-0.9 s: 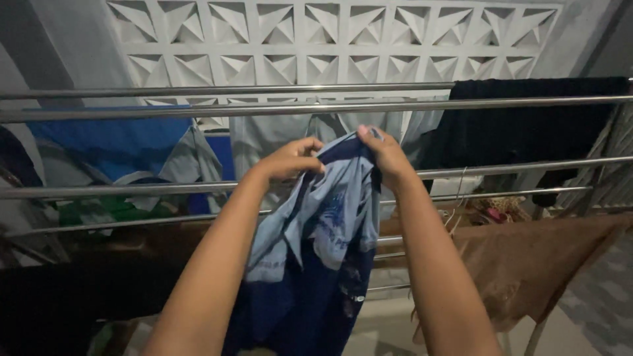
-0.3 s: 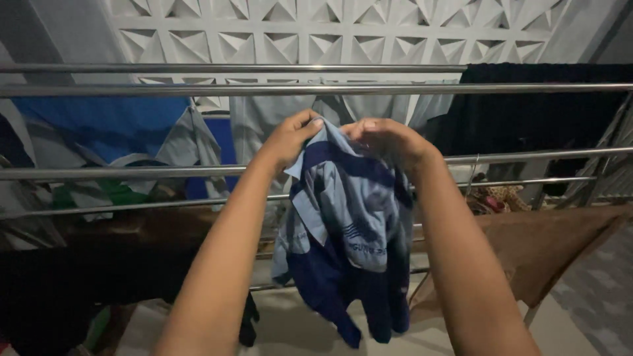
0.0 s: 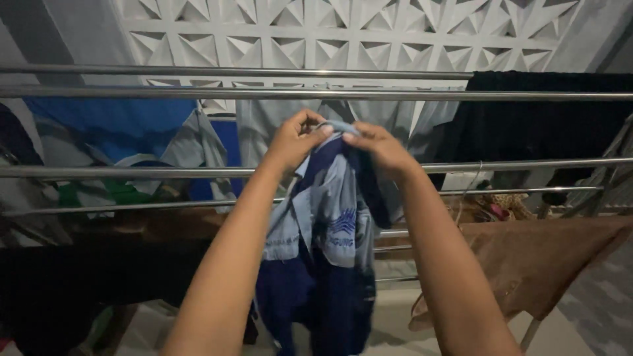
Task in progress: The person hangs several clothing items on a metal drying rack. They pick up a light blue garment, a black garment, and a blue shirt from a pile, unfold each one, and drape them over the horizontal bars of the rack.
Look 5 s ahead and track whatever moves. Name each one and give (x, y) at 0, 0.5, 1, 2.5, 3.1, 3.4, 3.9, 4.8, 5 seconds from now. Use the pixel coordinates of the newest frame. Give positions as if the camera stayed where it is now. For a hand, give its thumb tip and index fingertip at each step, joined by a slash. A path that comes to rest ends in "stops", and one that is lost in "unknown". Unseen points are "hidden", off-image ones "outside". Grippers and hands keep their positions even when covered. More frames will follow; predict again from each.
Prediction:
navy and light blue shirt: (321, 237) (327, 234) (339, 231) (328, 241) (332, 236) (324, 242) (340, 228) (336, 239) (335, 242)
left hand: (331, 133)/(326, 126) (335, 134)/(331, 135) (348, 155)/(346, 150) (330, 135)/(326, 141) (337, 135)/(336, 142) (336, 137)/(333, 143) (342, 134)/(340, 139) (343, 146)/(338, 152) (338, 145)/(335, 145)
right hand: (343, 136)/(345, 137) (359, 144)/(344, 130) (370, 116)/(364, 113) (337, 155)/(333, 148) (359, 135)/(368, 138) (341, 158)/(343, 149) (384, 121)/(382, 116) (380, 121)/(371, 119) (342, 144)/(347, 140)

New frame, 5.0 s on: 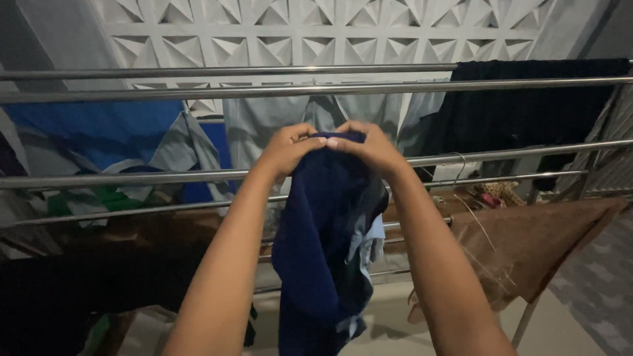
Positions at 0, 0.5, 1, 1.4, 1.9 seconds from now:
navy and light blue shirt: (326, 239) (329, 224) (316, 230) (321, 221) (330, 227)
left hand: (325, 143)/(322, 143) (337, 132)/(331, 145) (311, 132)/(308, 124) (318, 127)/(315, 136) (311, 129)/(313, 124)
right hand: (328, 142)/(334, 137) (351, 104)/(352, 98) (311, 147)/(311, 135) (337, 113)/(335, 106) (319, 145)/(332, 138)

